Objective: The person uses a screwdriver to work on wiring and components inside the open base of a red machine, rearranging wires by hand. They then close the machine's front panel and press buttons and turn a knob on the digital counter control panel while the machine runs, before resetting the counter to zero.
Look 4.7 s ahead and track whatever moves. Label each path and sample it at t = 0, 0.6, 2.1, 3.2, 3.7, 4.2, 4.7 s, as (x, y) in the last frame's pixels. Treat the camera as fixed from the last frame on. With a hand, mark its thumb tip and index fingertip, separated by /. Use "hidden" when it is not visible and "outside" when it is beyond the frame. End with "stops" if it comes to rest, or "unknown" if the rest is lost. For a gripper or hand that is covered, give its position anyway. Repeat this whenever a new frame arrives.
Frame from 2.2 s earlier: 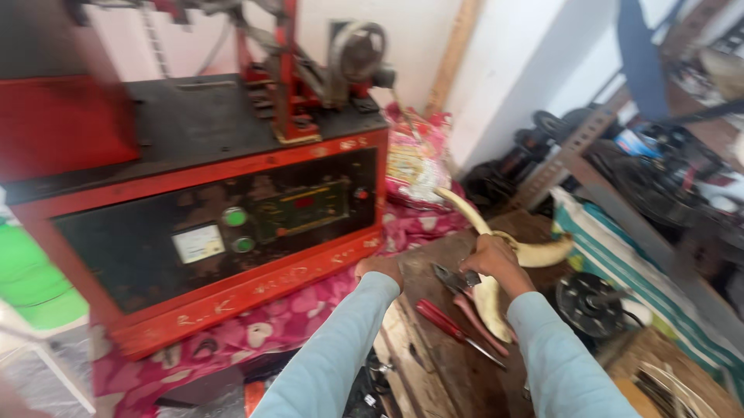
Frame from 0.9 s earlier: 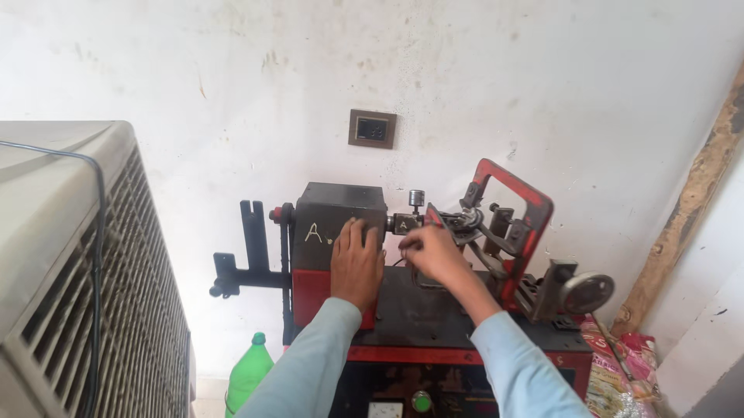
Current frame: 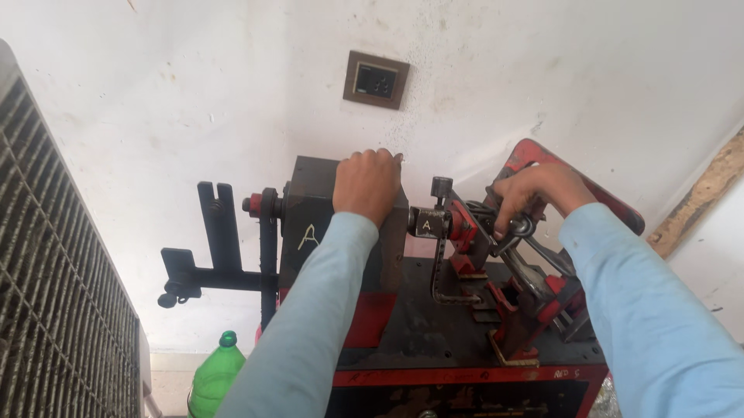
black power plug with cord: (498, 200) (453, 116) (391, 83) (381, 80) (382, 83) (388, 81) (392, 115)
left hand: (400, 158)/(382, 173) (415, 181)/(385, 171) (383, 131)/(385, 135) (379, 129)/(368, 120) (380, 124)/(364, 105) (380, 107)/(374, 59) (387, 290)/(389, 272)
right hand: (502, 236)/(505, 213) (429, 111)/(439, 105) (371, 62)/(398, 76) (360, 66)/(387, 74) (353, 74)/(370, 97) (431, 104)/(445, 66) (425, 335)/(435, 299)

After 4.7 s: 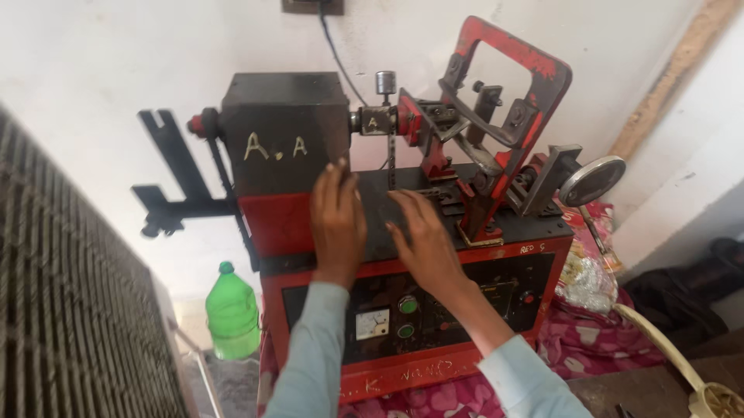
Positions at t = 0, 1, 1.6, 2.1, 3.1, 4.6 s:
left hand: (353, 193)/(353, 175) (394, 361)/(397, 315) (405, 353)/(385, 317) (408, 332)/(389, 297) (395, 306)/(401, 294) (400, 311)/(402, 294)
right hand: (395, 227)/(400, 193) (441, 292)/(460, 262) (481, 286)/(467, 266) (464, 295)/(474, 268) (418, 318)/(417, 313) (410, 312)/(403, 300)

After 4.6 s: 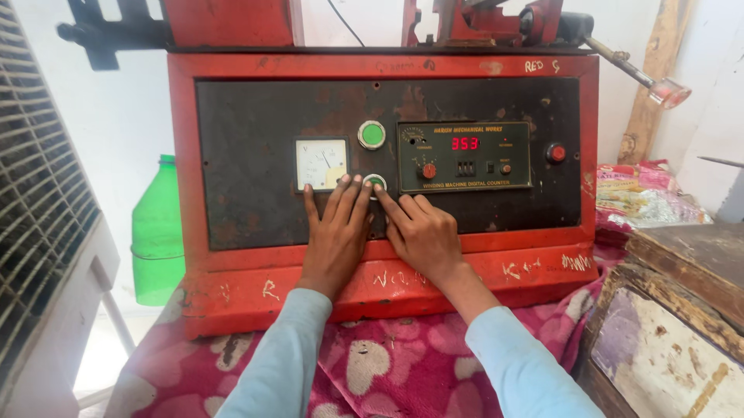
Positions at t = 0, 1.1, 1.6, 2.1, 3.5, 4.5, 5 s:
left hand: (374, 211)/(372, 173) (380, 173)/(380, 123) (383, 161)/(382, 115) (379, 169)/(379, 122) (376, 157)/(371, 109) (364, 178)/(369, 125) (367, 180)/(372, 128)
right hand: (389, 217)/(374, 181) (383, 207)/(389, 155) (382, 205)/(393, 164) (376, 181)/(384, 147) (394, 166)/(391, 133) (398, 178)/(385, 132) (400, 181)/(387, 131)

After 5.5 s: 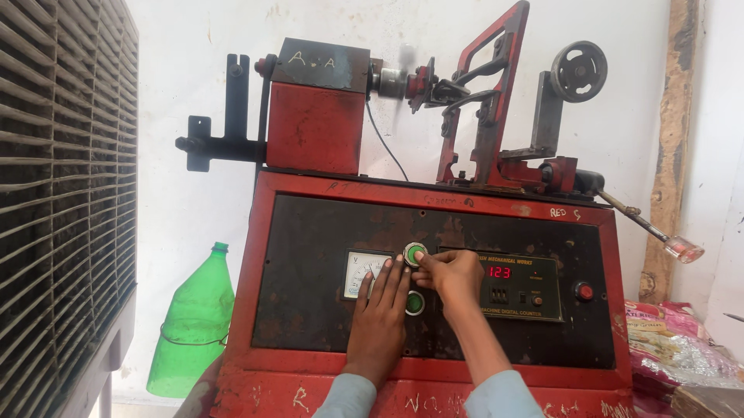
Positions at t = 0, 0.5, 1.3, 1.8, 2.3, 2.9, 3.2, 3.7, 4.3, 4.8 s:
left hand: (397, 309)/(408, 260) (399, 306)/(409, 261) (401, 305)/(407, 265) (404, 309)/(411, 275) (404, 312)/(406, 279) (402, 301)/(405, 275) (401, 306)/(403, 282) (403, 305)/(402, 285) (396, 303)/(398, 271) (403, 308)/(403, 267)
right hand: (418, 252)/(422, 262) (419, 261)/(427, 262) (414, 305)/(421, 283) (564, 304)/(594, 286) (569, 324)/(586, 280) (516, 310)/(548, 279) (405, 322)/(406, 285) (406, 326)/(408, 289) (418, 280)/(417, 253) (406, 266)/(414, 254)

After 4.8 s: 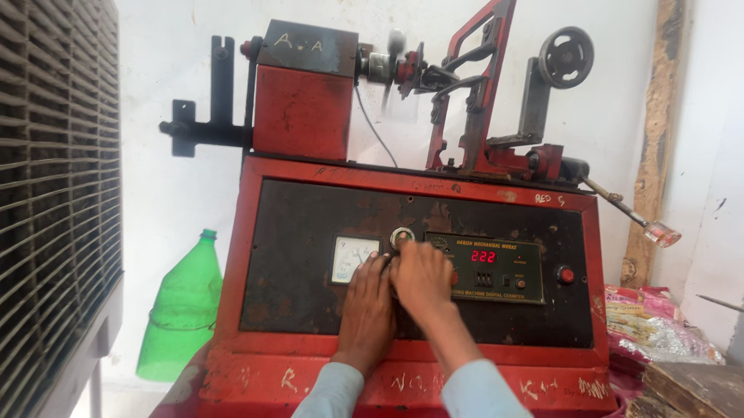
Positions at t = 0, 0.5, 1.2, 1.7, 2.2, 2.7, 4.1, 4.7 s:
left hand: (391, 293)/(391, 253) (399, 283)/(391, 250) (394, 281)/(395, 242) (399, 268)/(402, 229) (404, 257)/(405, 220) (400, 256)/(404, 215) (401, 251)/(391, 200) (398, 253)/(393, 219)
right hand: (394, 252)/(402, 241) (401, 291)/(400, 257) (403, 254)/(416, 229) (402, 245)/(415, 220) (405, 244)/(415, 220) (397, 250)/(412, 225) (392, 234)/(389, 192) (411, 220)/(427, 200)

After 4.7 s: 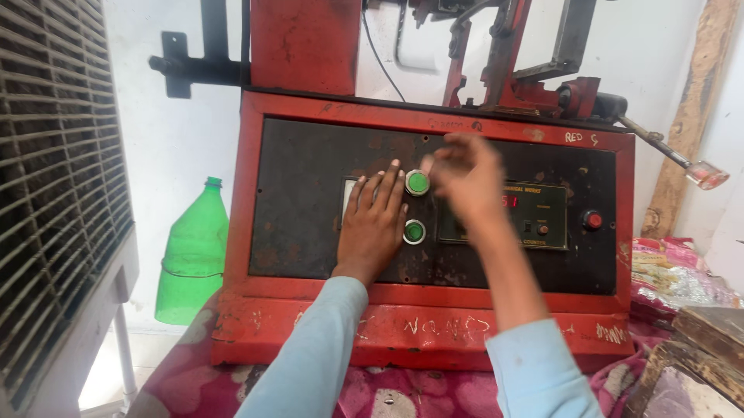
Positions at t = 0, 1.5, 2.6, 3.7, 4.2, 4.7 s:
left hand: (412, 199)/(406, 162) (403, 220)/(408, 176) stops
right hand: (426, 163)/(444, 142) (409, 224)/(425, 226) (404, 214)/(422, 227) (410, 209)/(422, 227) stops

